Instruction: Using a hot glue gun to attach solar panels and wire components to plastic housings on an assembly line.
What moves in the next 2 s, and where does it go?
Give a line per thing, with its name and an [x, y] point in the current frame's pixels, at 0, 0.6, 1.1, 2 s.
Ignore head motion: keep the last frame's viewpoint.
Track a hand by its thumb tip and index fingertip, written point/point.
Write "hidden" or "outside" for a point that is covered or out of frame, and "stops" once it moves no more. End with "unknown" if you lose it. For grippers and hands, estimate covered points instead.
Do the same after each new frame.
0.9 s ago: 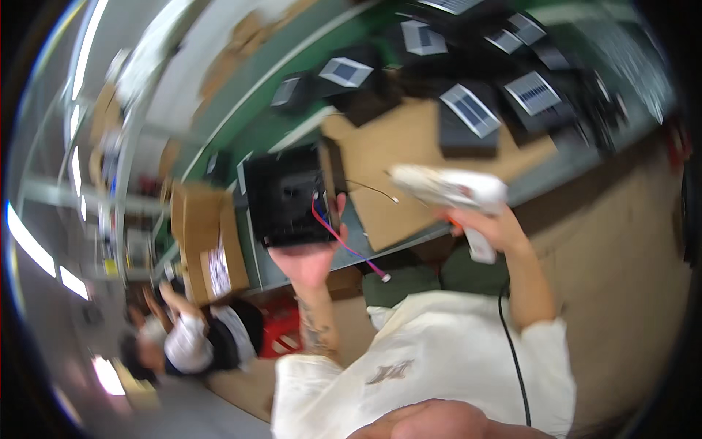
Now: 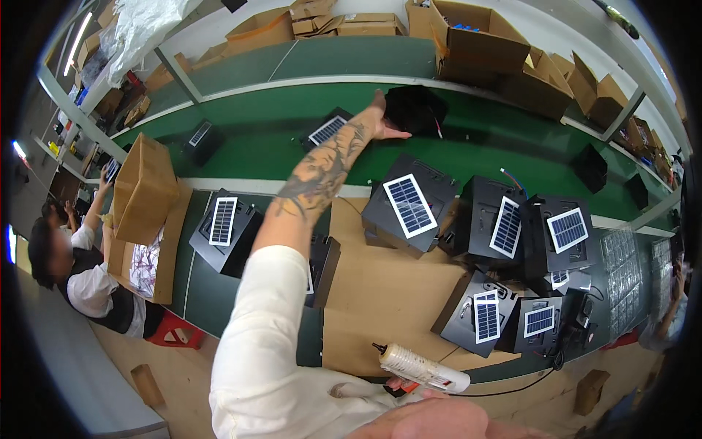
white hot glue gun: [423, 370] [423, 370] [448, 382] [436, 400]
black plastic housing with wires: [415, 110] [436, 119] [436, 119] hidden
black plastic housing with solar panel: [328, 131] [355, 135] [341, 211] [362, 349]
left hand: [386, 90]/[396, 110] [363, 154]/[355, 112] [322, 271]/[354, 191] [313, 359]/[373, 362]
right hand: [423, 399]/[402, 384] [428, 394]/[405, 376] [453, 401]/[430, 398] [438, 422]/[420, 414]

